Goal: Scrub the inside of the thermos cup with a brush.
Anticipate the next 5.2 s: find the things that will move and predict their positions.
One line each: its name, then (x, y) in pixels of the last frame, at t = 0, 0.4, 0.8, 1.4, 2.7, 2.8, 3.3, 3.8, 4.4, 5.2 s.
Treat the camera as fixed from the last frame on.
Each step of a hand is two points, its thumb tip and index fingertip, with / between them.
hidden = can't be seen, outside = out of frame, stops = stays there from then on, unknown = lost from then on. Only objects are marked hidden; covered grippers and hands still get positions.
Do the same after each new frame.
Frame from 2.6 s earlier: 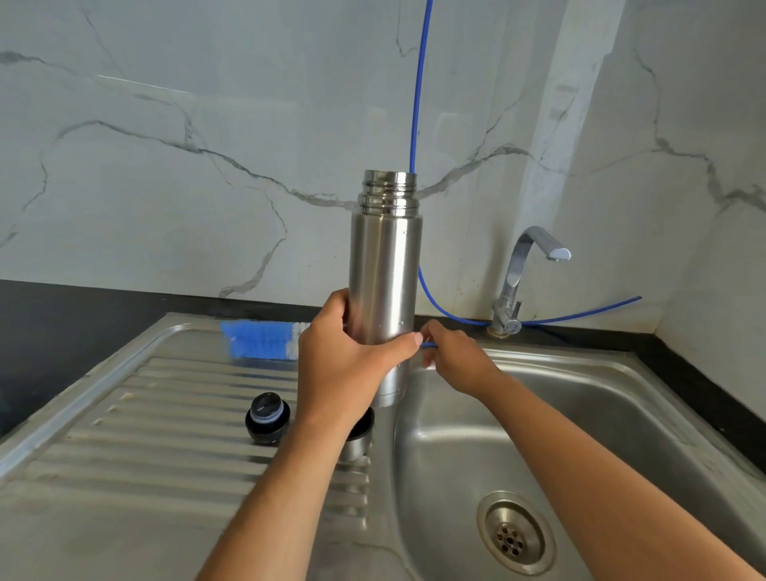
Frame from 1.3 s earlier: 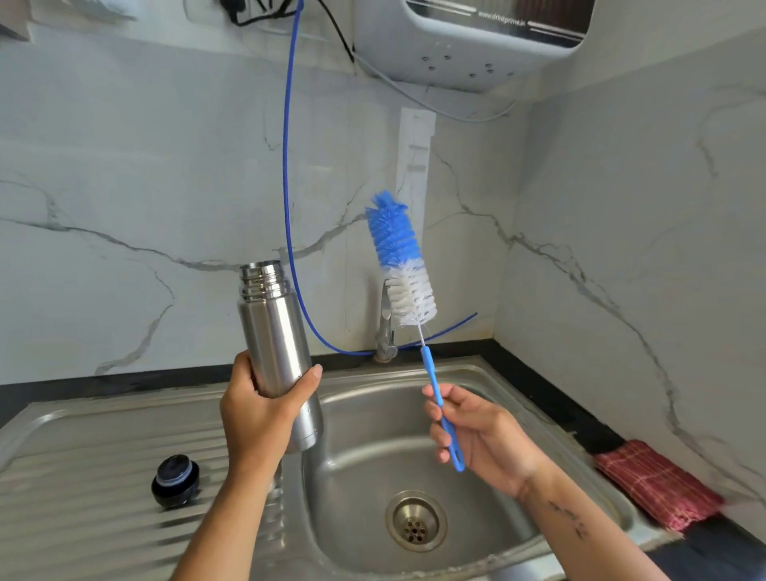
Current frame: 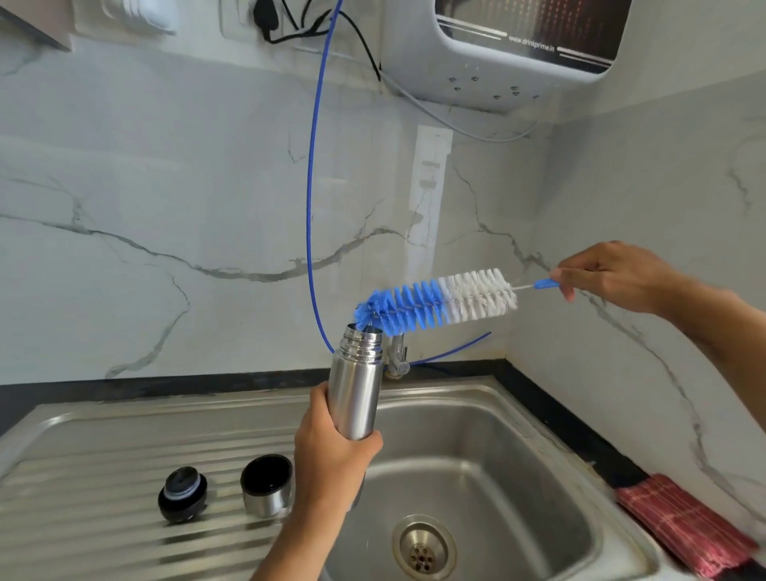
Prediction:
stainless steel thermos bottle: (353, 413) (352, 413) (358, 418) (375, 430) (361, 409) (334, 402) (234, 409) (230, 422) (206, 415) (219, 414)
blue and white bottle brush: (497, 292) (499, 292) (488, 275) (509, 256) (499, 243) (493, 239) (415, 289) (390, 313) (345, 316) (308, 340)
left hand: (377, 436)/(343, 396) (373, 439)/(340, 396) (375, 451)/(349, 403) (387, 468)/(374, 407) (365, 449)/(353, 385) (341, 444)/(330, 379) (235, 460)/(231, 381) (232, 472)/(235, 392) (211, 455)/(206, 382) (226, 459)/(220, 384)
right hand: (550, 271)/(568, 301) (549, 265)/(573, 292) (531, 233)/(562, 249) (545, 193)/(585, 185) (537, 186)/(565, 193) (533, 187)/(561, 196) (452, 245)/(481, 261) (419, 256)/(463, 261) (381, 285)/(410, 295) (349, 290)/(377, 301)

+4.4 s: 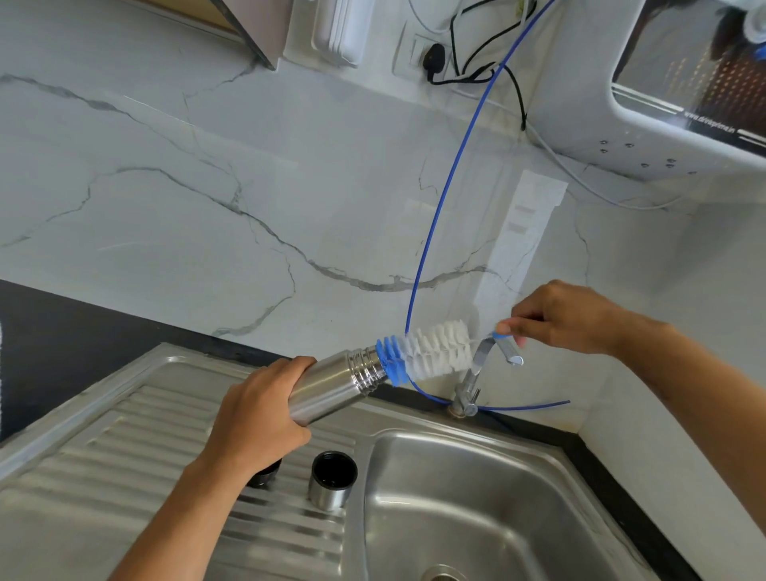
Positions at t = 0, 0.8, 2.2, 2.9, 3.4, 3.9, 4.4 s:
stainless steel thermos bottle: (305, 398) (316, 400) (294, 383) (315, 392) (326, 405) (322, 398) (323, 395)
blue and white bottle brush: (452, 346) (417, 359) (386, 345) (409, 356) (422, 380) (420, 375) (416, 371)
left hand: (301, 435)/(312, 368) (311, 444)/(323, 373) (295, 423)/(297, 356) (311, 432)/(320, 365) (317, 443)/(330, 374) (314, 442)/(330, 374) (316, 436)/(326, 368)
right hand: (498, 327)/(521, 344) (475, 325)/(488, 341) (438, 324)/(456, 324) (423, 348)/(439, 352) (433, 367)/(462, 391) (434, 371)/(463, 374) (417, 353)/(447, 373)

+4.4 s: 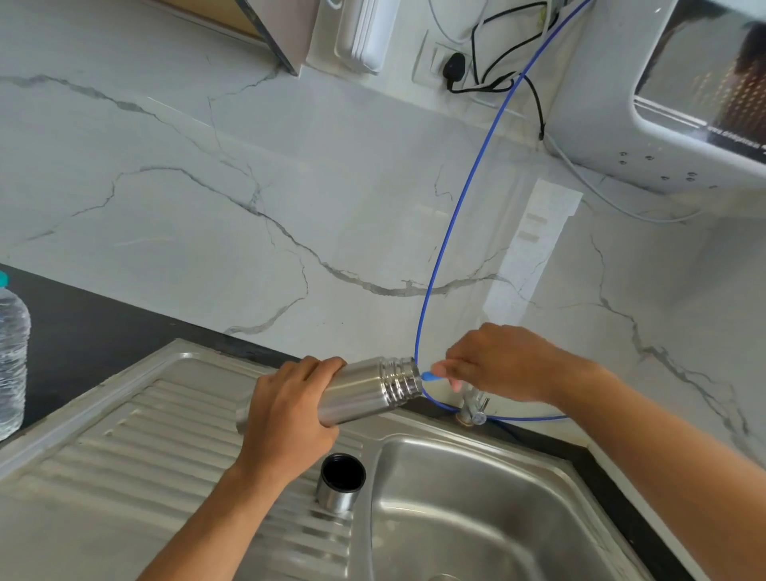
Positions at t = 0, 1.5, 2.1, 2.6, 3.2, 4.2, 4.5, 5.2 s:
stainless steel thermos bottle: (335, 397) (326, 394) (324, 392) (326, 392) (328, 397) (333, 391) (316, 394) (310, 383)
blue and white bottle brush: (429, 376) (418, 379) (413, 361) (419, 369) (416, 365) (421, 343) (395, 350) (390, 340)
left hand: (327, 437)/(339, 370) (319, 436)/(330, 369) (319, 431)/(327, 366) (321, 425)/(328, 361) (328, 435)/(332, 369) (330, 430)/(331, 364) (317, 427)/(317, 363) (317, 417)/(311, 353)
right hand: (431, 359)/(460, 379) (451, 361)/(502, 375) (422, 359)/(456, 361) (457, 350)/(469, 357) (447, 341)/(455, 340) (438, 331)/(446, 332) (422, 343)/(424, 344) (431, 323)/(434, 323)

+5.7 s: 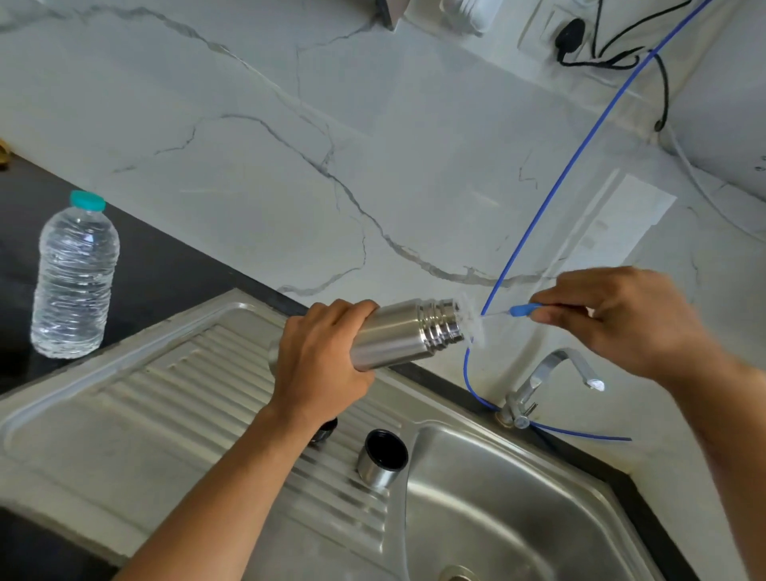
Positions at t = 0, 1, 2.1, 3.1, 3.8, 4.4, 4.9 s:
stainless steel thermos bottle: (369, 339) (369, 354) (350, 342) (344, 346) (342, 345) (342, 348) (338, 349)
blue and white bottle brush: (473, 321) (579, 352) (635, 322) (613, 332) (627, 347) (610, 344) (609, 328)
left hand: (363, 373)/(368, 311) (364, 387)/(382, 328) (335, 387)/(354, 323) (332, 396)/(354, 330) (328, 394)/(347, 327) stops
right hand: (528, 306)/(525, 309) (522, 340)/(553, 371) (616, 324)/(598, 334) (574, 340)/(584, 353) (567, 347)/(598, 380) (571, 349)/(597, 384) (578, 333)/(579, 343)

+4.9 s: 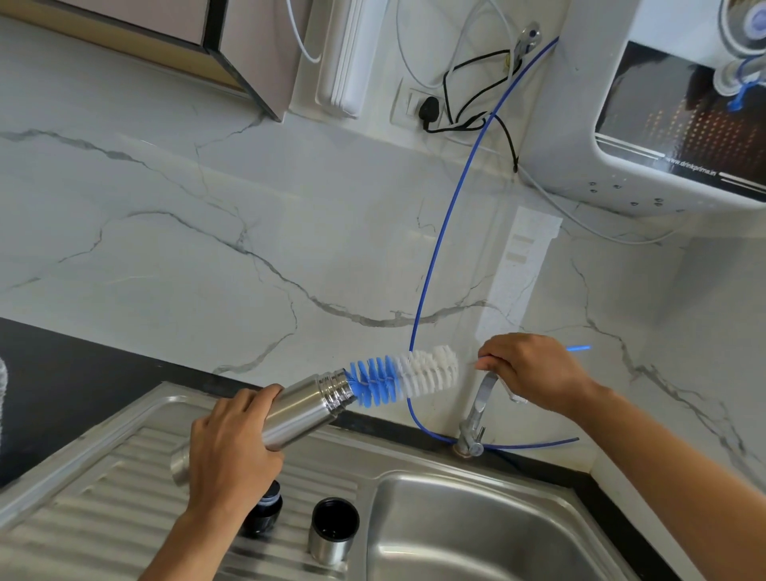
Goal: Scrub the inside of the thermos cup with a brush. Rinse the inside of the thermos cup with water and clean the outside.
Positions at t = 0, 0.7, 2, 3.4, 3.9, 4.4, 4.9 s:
stainless steel thermos bottle: (268, 425) (257, 414) (228, 389) (237, 391) (335, 405) (484, 517) (485, 549)
blue and white bottle brush: (440, 369) (466, 389) (296, 425) (301, 430) stops
left hand: (268, 478)/(274, 404) (258, 458)/(256, 390) (253, 422)/(221, 369) (260, 421)/(227, 367) (368, 452)/(329, 374) (432, 576)/(429, 566) outside
right hand: (478, 358)/(488, 366) (496, 384)/(515, 428) (329, 442)/(336, 447) (311, 394)/(316, 393) (337, 390)/(349, 373) (461, 488)/(480, 469) (456, 573)/(459, 516)

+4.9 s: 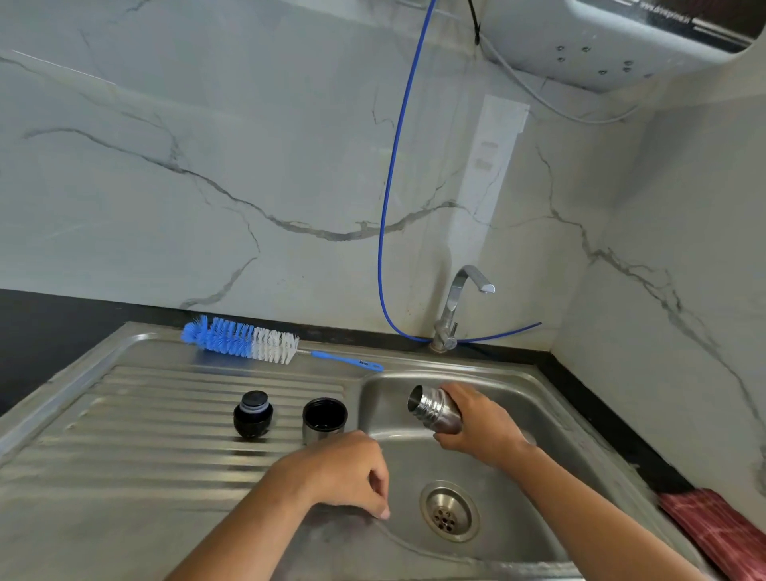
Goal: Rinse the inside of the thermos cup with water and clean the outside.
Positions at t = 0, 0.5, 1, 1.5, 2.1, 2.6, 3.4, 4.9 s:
stainless steel thermos bottle: (461, 418) (479, 418) (474, 407) (466, 380) (457, 396) (450, 403) (462, 404) (453, 405)
left hand: (389, 514)/(384, 504) (388, 517)/(382, 510) (387, 517)/(381, 511) (387, 516)/(381, 512) (388, 516)/(382, 511) (387, 517)/(380, 510) (454, 326)/(447, 321) (451, 390)/(447, 393)
right hand: (438, 440)/(437, 396) (445, 445)/(431, 402) (443, 434)/(426, 396) (444, 411)/(422, 388) (428, 431)/(409, 398) (427, 440)/(405, 406) (447, 380)/(463, 371) (437, 386)/(455, 374)

